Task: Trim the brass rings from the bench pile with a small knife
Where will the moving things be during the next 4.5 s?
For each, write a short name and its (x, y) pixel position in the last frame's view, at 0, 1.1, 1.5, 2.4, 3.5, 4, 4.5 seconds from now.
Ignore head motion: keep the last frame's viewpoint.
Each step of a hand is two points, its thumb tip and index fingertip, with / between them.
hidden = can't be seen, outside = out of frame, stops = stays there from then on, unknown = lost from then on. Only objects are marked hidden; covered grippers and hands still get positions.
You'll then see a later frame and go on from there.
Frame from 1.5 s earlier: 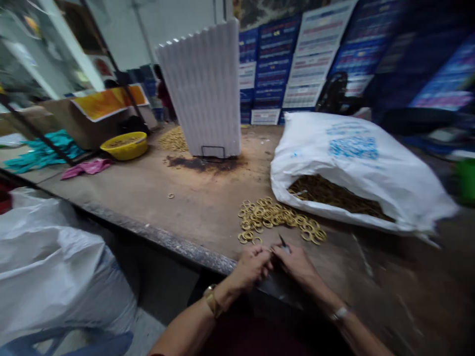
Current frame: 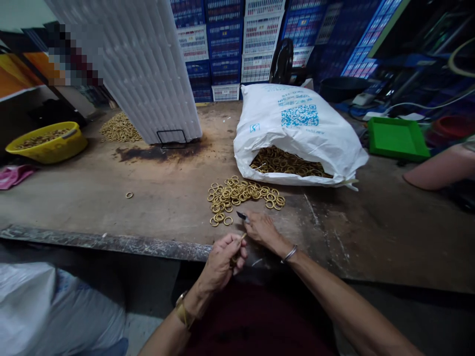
small knife: (243, 217) (251, 226) (253, 225) (258, 218) (273, 205) (275, 203) (276, 201)
handful of brass rings: (234, 261) (226, 246) (232, 248) hidden (216, 290) hidden hidden
left hand: (239, 239)/(243, 245) (234, 229)/(231, 225) (239, 226)/(237, 229) (248, 229)/(246, 235) (231, 278)/(228, 285) unknown
right hand: (247, 222)/(242, 219) (243, 226)/(244, 225) (243, 225)/(244, 225) (251, 225)/(249, 227) (272, 209)/(272, 200) (273, 207)/(275, 198) (275, 206)/(274, 204)

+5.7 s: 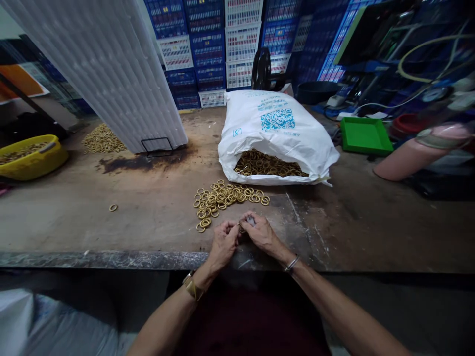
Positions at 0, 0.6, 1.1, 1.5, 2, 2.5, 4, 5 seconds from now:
small knife: (250, 220) (247, 216) (245, 229) (241, 233) (252, 212) (249, 217) (235, 236) (213, 220)
handful of brass rings: hidden hidden hidden hidden hidden (225, 246) hidden (197, 254)
brass ring: hidden (251, 214) (251, 214) (251, 214) (242, 220) (234, 227) (226, 237) hidden
left hand: (242, 224)/(240, 229) (240, 230)/(238, 232) (235, 230)/(234, 234) (235, 232)/(235, 237) (230, 233)/(232, 239) (230, 229)/(230, 232) (225, 232)/(227, 240) (200, 239)/(204, 238)
right hand: (241, 221)/(242, 224) (238, 221)/(240, 224) (243, 231)/(240, 235) (244, 237)/(241, 240) (251, 216)/(251, 210) (239, 221)/(241, 221) (235, 240)/(234, 245) (216, 223)/(213, 222)

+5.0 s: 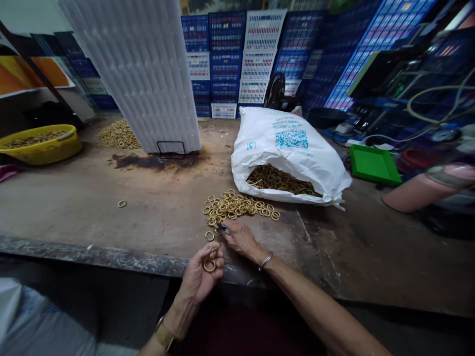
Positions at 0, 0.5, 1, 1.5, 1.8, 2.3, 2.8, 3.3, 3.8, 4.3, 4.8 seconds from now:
small knife: (223, 228) (254, 231) (255, 235) (256, 226) (256, 231) (252, 228) (252, 231) (246, 240) (249, 229) stops
handful of brass rings: (209, 263) (229, 252) hidden hidden hidden hidden hidden hidden hidden hidden hidden
left hand: (213, 247)/(216, 246) (236, 234)/(232, 235) (242, 231)/(239, 236) (241, 237)/(238, 234) (241, 235)/(239, 229) (243, 235)/(242, 237) (242, 236)/(242, 244) (241, 236)/(241, 240) (243, 239)/(245, 242) (237, 234)/(234, 241) (238, 235)/(236, 239)
right hand: (226, 232)/(223, 231) (248, 234)/(249, 236) (248, 240)/(249, 242) (247, 231)/(248, 238) (249, 233)/(248, 234) (242, 230)/(243, 235) (242, 232)/(242, 235) (248, 245)/(244, 247) (251, 235)/(246, 236) (241, 237)/(241, 240) (241, 232)/(240, 233)

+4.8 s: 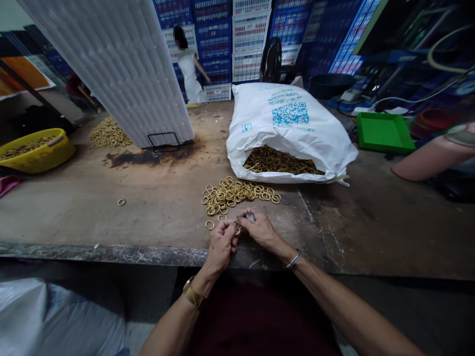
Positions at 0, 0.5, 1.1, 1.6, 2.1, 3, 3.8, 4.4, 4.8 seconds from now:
small knife: (251, 217) (250, 214) (250, 215) (242, 229) (228, 216) (251, 211) (250, 215) (244, 231) (242, 222)
brass ring: (237, 228) (239, 230) (239, 230) (235, 230) (223, 240) hidden hidden hidden hidden
brass ring: (223, 219) (223, 219) (223, 219) (223, 219) (223, 219) (241, 223) (245, 225) (241, 231) (246, 238)
left hand: (236, 223)/(235, 226) (239, 226)/(239, 229) (239, 226)/(237, 231) (234, 226)/(234, 229) (221, 230)/(224, 239) (231, 226)/(230, 222) (248, 227)/(246, 233) (241, 228)/(238, 231) (244, 241)/(241, 244)
right hand: (239, 220)/(239, 220) (238, 219)/(242, 225) (241, 220)/(241, 224) (245, 234)/(241, 237) (230, 221)/(229, 218) (240, 221)/(244, 220) (242, 222)/(244, 227) (249, 236)/(245, 241) (248, 229)/(242, 229)

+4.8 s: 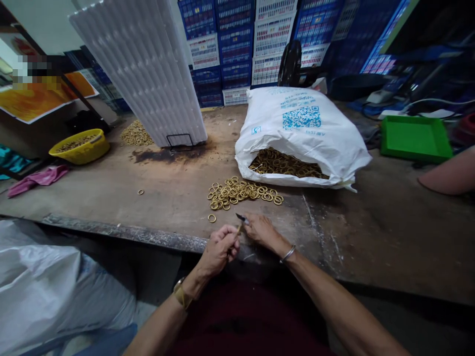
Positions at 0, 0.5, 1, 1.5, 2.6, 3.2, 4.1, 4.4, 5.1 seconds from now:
small knife: (243, 219) (213, 213) (238, 212) (258, 210) (257, 223) (259, 218) (251, 230) (248, 228) (281, 198)
handful of brass rings: hidden (201, 257) (211, 246) (229, 234) (237, 239) hidden hidden hidden (232, 240)
brass ring: (212, 218) (222, 217) (232, 217) (245, 217) (244, 226) (247, 234) (245, 231) (243, 230) hidden
left hand: (238, 232)/(237, 235) (204, 238)/(205, 245) (217, 229)/(218, 229) (237, 218)/(234, 221) (245, 222)/(244, 225) (249, 224)/(246, 229) (246, 222)/(244, 226) (244, 221)/(242, 227) (237, 224)/(238, 229)
right hand: (247, 225)/(242, 225) (213, 217)/(216, 212) (235, 216)/(233, 214) (248, 215)/(247, 214) (248, 224)/(246, 223) (249, 221)/(252, 231) (254, 233)/(250, 235) (252, 233)/(248, 235) (279, 201)/(282, 197)

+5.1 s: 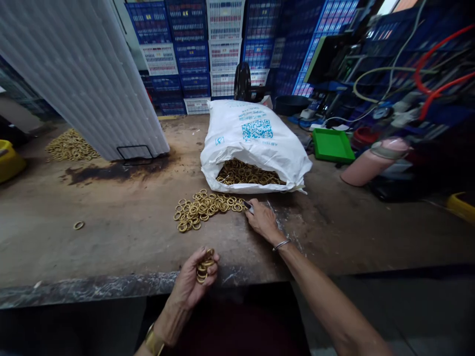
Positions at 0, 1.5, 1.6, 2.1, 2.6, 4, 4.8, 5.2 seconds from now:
small knife: (249, 208) (229, 229) (229, 227) (226, 229) (219, 242) (226, 228) stops
handful of brass rings: (204, 269) hidden hidden hidden hidden (193, 263) (200, 255) hidden
left hand: (208, 248)/(210, 254) (216, 236)/(218, 239) (216, 238)/(218, 240) (216, 239)/(218, 243) (212, 239)/(214, 243) (198, 245)/(201, 248) (213, 245)/(214, 248) (213, 244)/(215, 249)
right hand: (248, 211)/(250, 206) (217, 235)/(221, 240) (218, 232)/(222, 240) (216, 235)/(217, 239) (222, 247)/(220, 251) (224, 234)/(226, 231) (212, 236)/(216, 240) (212, 235)/(216, 243)

